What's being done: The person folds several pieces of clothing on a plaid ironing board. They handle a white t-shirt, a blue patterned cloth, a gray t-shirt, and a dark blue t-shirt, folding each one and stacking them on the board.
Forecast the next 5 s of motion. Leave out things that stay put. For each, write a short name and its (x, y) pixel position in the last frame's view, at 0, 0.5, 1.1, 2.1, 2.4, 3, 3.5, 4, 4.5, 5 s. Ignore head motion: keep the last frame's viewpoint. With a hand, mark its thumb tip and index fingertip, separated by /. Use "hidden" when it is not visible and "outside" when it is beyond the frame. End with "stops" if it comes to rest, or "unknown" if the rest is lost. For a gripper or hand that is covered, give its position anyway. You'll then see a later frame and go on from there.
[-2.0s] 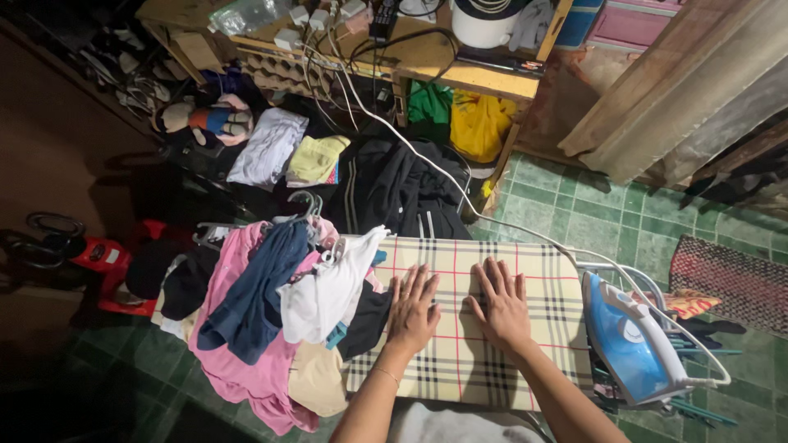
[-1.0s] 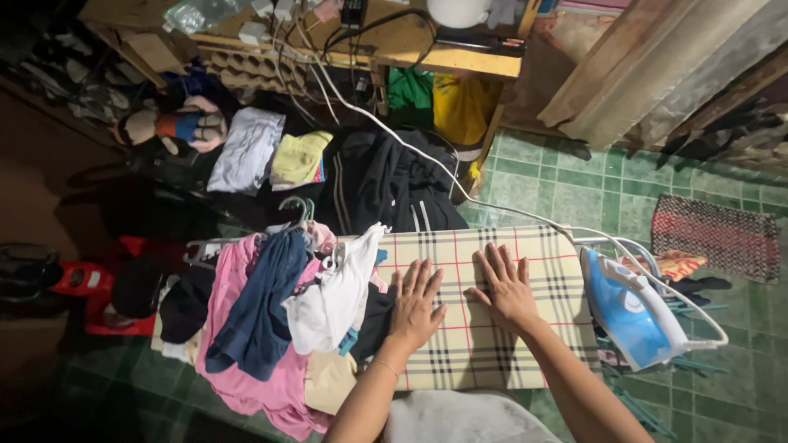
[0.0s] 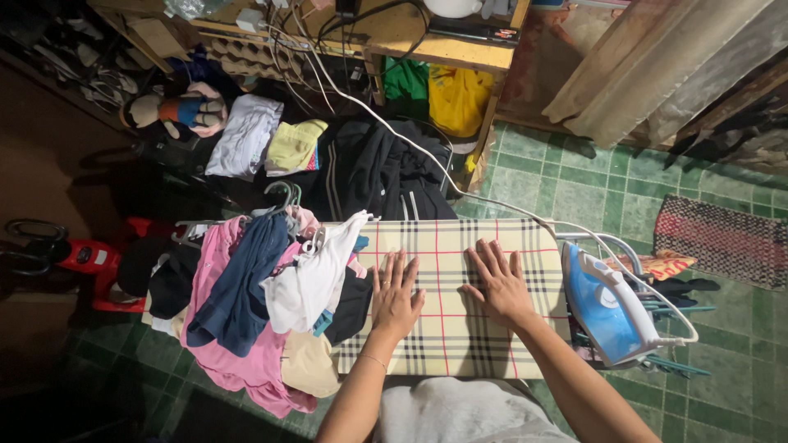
blue and white iron with cord: (609, 306) (609, 306) (593, 313) (619, 259) (598, 211) (504, 183) (484, 278) (485, 221) (510, 196) (505, 264)
left hand: (423, 292)/(415, 257) (466, 286)/(460, 249) (545, 266)/(559, 238) (549, 274)/(545, 280) (492, 276)/(492, 283) (450, 287)/(441, 291) (403, 207)/(399, 211) (423, 212)/(416, 216) (448, 281)/(441, 294) (447, 258)/(442, 262)
right hand: (463, 287)/(472, 248) (516, 292)/(525, 256) (602, 319)/(628, 297) (640, 266)/(665, 241) (617, 225)/(641, 217) (533, 196)/(528, 196) (515, 264)/(494, 242) (493, 224)/(505, 213) (552, 203)/(534, 203) (581, 242)/(538, 216)

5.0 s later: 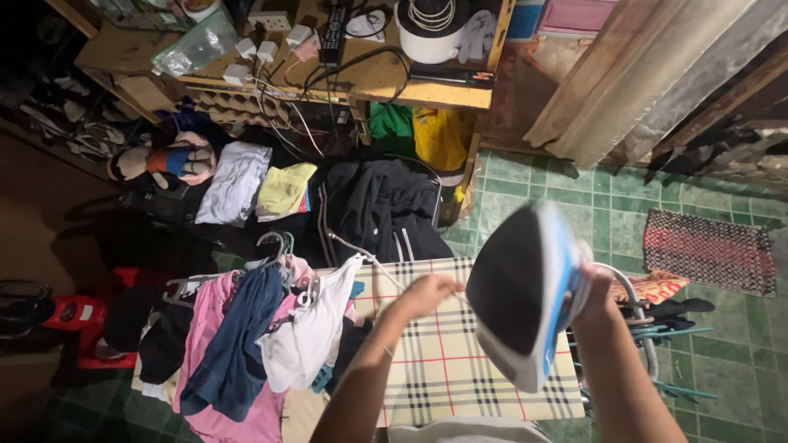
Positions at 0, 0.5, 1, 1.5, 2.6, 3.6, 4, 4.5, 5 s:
blue and white iron with cord: (527, 293) (524, 289) (548, 231) (525, 352) (426, 317) (107, 395) (42, 342) (31, 294) (8, 252)
left hand: (461, 287)/(455, 292) (415, 250)/(403, 265) (486, 340)/(475, 361) (459, 290)/(468, 282) (431, 342)/(422, 323) (112, 439)/(57, 413) (28, 382)/outside (8, 332)/outside outside
right hand: (602, 266)/(554, 242) (523, 288)/(543, 267) (600, 243)/(584, 228) (557, 346)/(523, 290) (440, 349)/(449, 285) (155, 407)/(165, 356) (91, 351)/(106, 316) (75, 305)/(98, 288) (18, 271)/(52, 256)

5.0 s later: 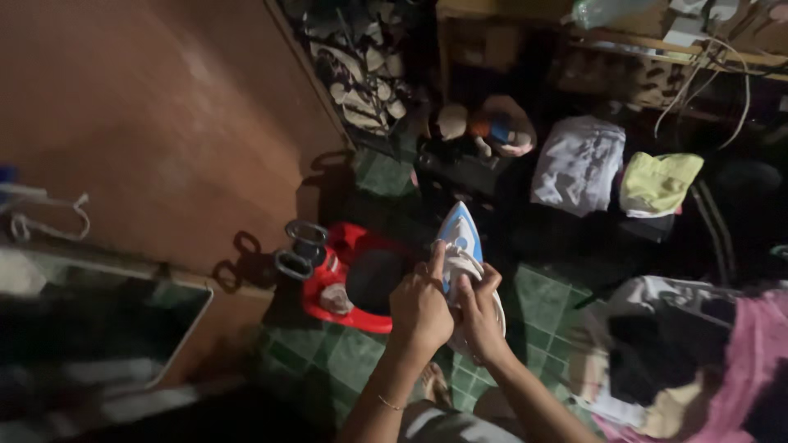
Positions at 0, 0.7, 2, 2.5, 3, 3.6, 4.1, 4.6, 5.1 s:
blue and white iron with cord: (461, 252) (492, 120) outside outside outside outside outside outside outside
left hand: (452, 294)/(436, 239) (496, 167)/(477, 125) outside outside outside outside outside outside outside
right hand: (465, 279)/(479, 263) (490, 170)/(508, 156) outside outside outside outside outside outside outside

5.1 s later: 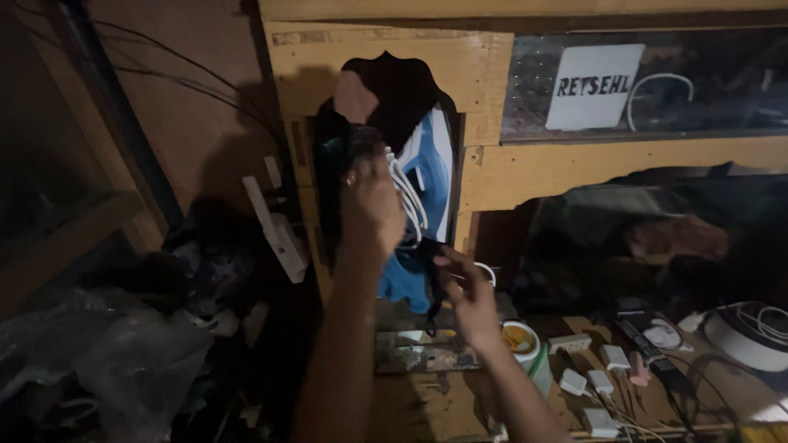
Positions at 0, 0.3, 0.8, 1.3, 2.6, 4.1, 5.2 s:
left hand: (388, 187)/(374, 153) (472, 263)/(446, 214) outside outside outside outside outside
right hand: (446, 278)/(446, 251) (510, 307)/(507, 273) outside outside outside outside outside

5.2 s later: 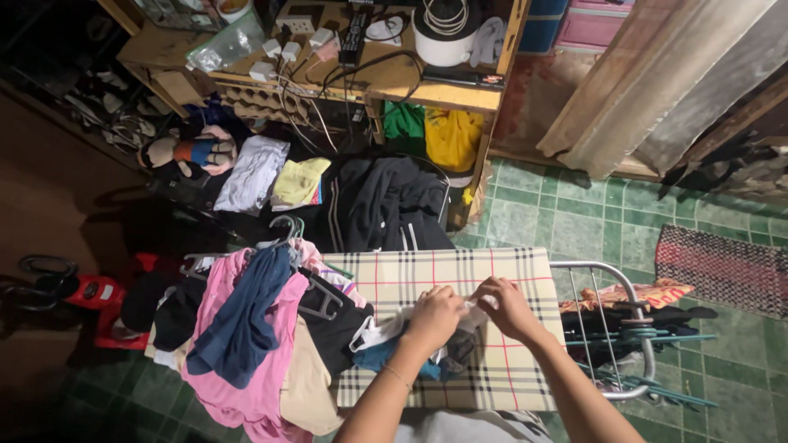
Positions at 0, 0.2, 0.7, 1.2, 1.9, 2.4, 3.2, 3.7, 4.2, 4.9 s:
white sleeveless shirt: (462, 320) (464, 312) (480, 303) (490, 308) (446, 292) (486, 297) (495, 249) (493, 265) (521, 221) (477, 327)
left hand: (464, 313)/(461, 306) (450, 281)/(453, 287) (462, 303)/(453, 284) (473, 300)/(469, 283) (422, 277)/(404, 273) (460, 259)/(469, 250) (382, 227)/(390, 232) (385, 237)/(383, 236) (379, 203)/(403, 175) (393, 365)/(404, 357)
right hand: (477, 304)/(475, 299) (479, 291)/(479, 287) (483, 288)/(481, 287) (489, 285)/(482, 275) (483, 286)/(477, 270) (513, 269)/(506, 251) (639, 220)/(621, 213) (631, 240)/(626, 229) (674, 231)/(664, 200) (562, 401)/(556, 391)

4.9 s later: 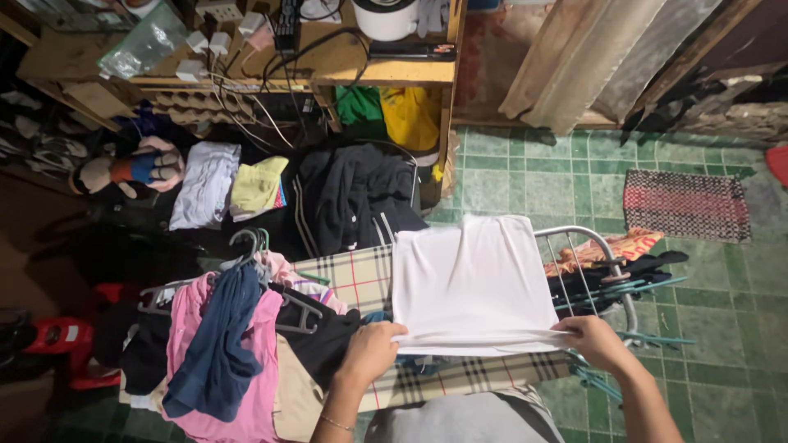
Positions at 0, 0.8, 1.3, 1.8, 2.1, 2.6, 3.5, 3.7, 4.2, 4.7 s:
white sleeveless shirt: (472, 285) (475, 295) (476, 292) (457, 266) (457, 221) (455, 282) (460, 307) (460, 307) (456, 302) (448, 294)
left hand: (394, 341)/(404, 330) (407, 262)/(387, 240) (404, 261)/(393, 259) (370, 218)/(371, 223) (361, 193)/(360, 200) (406, 340)/(408, 325) (400, 246)/(390, 237) (404, 244)/(396, 241) (387, 242)/(385, 236) (442, 283)/(439, 250)
right hand: (562, 341)/(556, 332) (447, 372)/(441, 326) (424, 372)/(425, 357) (498, 277)/(499, 260) (553, 207)/(543, 199) (548, 324)/(543, 321) (510, 239)/(521, 253) (507, 243)/(513, 241) (512, 240)/(514, 223) (446, 284)/(450, 250)

